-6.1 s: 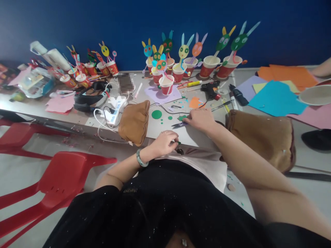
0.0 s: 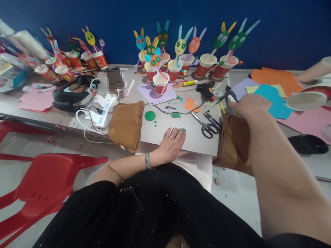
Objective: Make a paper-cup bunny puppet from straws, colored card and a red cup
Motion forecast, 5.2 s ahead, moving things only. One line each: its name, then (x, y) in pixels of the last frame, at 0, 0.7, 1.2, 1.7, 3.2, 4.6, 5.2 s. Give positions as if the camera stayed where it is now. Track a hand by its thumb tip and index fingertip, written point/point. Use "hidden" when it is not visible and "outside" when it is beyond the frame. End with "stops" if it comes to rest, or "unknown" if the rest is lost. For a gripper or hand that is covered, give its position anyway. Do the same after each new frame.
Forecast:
white marker pen: hidden (205, 148) (209, 148) (210, 145) (193, 134) stops
brown marker cap: hidden (187, 144) hidden hidden (163, 129) stops
left hand: (185, 151)/(184, 132) (194, 150)/(192, 135) (194, 150)/(191, 148) (196, 154)/(191, 149) (162, 133)/(169, 126) (182, 144)/(181, 136) (178, 146)/(173, 146)

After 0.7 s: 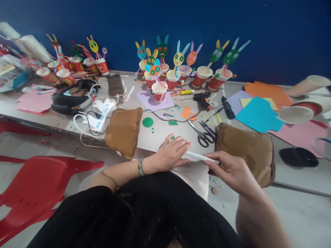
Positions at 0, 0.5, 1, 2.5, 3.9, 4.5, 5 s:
white marker pen: (200, 158) (204, 158) (205, 156) (189, 143) (188, 143) (188, 143) (195, 143)
brown marker cap: (183, 152) hidden hidden (159, 136) stops
left hand: (190, 159)/(188, 144) (190, 159)/(187, 156) (191, 163)/(187, 158) (159, 140)/(166, 133) (178, 152)/(178, 144) (174, 154)/(170, 154) (176, 154)/(175, 142)
right hand: (205, 159)/(203, 158) (195, 154)/(191, 155) (195, 153)/(190, 157) (185, 147)/(178, 138) (185, 148)/(178, 139) (184, 148)/(178, 139) (188, 146)/(184, 138)

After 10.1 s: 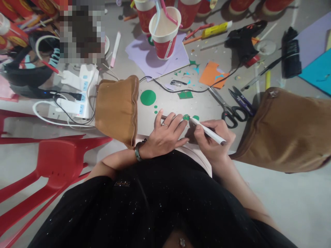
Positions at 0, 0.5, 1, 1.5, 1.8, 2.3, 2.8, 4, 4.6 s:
white marker pen: (208, 130) (208, 132) (208, 132) (208, 133) (208, 133) (207, 134) (206, 131) (207, 132) (220, 135)
left hand: (188, 137)/(185, 121) (187, 136)/(185, 121) (187, 136)/(184, 122) (187, 137)/(184, 123) (187, 137)/(183, 122) (186, 136)/(183, 122) (187, 136)/(183, 121) (187, 136)/(183, 122) (191, 139)/(190, 128)
right hand: (197, 125)/(199, 126) (196, 126)/(199, 126) (195, 127)/(198, 127) (195, 127)/(198, 127) (195, 127)/(198, 127) (195, 128)/(197, 127) (192, 126)/(195, 125) (195, 127)/(197, 127) (207, 128)/(210, 128)

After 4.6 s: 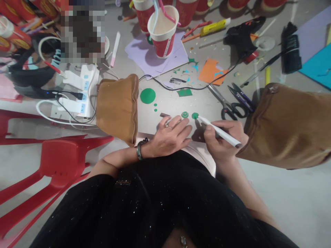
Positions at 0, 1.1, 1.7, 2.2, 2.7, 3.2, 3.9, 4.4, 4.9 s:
left hand: (191, 137)/(190, 126) (196, 140)/(195, 127) stops

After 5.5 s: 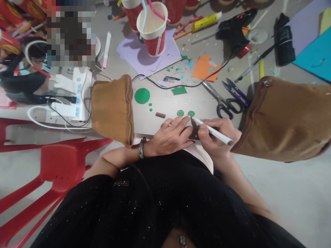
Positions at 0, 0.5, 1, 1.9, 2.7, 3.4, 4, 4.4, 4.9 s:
white marker pen: (213, 131) (216, 123) (214, 121) (215, 129) (210, 127) (210, 127) (210, 127) (212, 128) (213, 129)
right hand: (200, 124)/(203, 125) (204, 119)/(209, 118) (203, 119)/(207, 115) (201, 122)/(204, 121) (197, 121)/(200, 122) (197, 121)/(200, 122) (198, 122)/(200, 122) (199, 122)/(201, 123) (200, 122)/(203, 123)

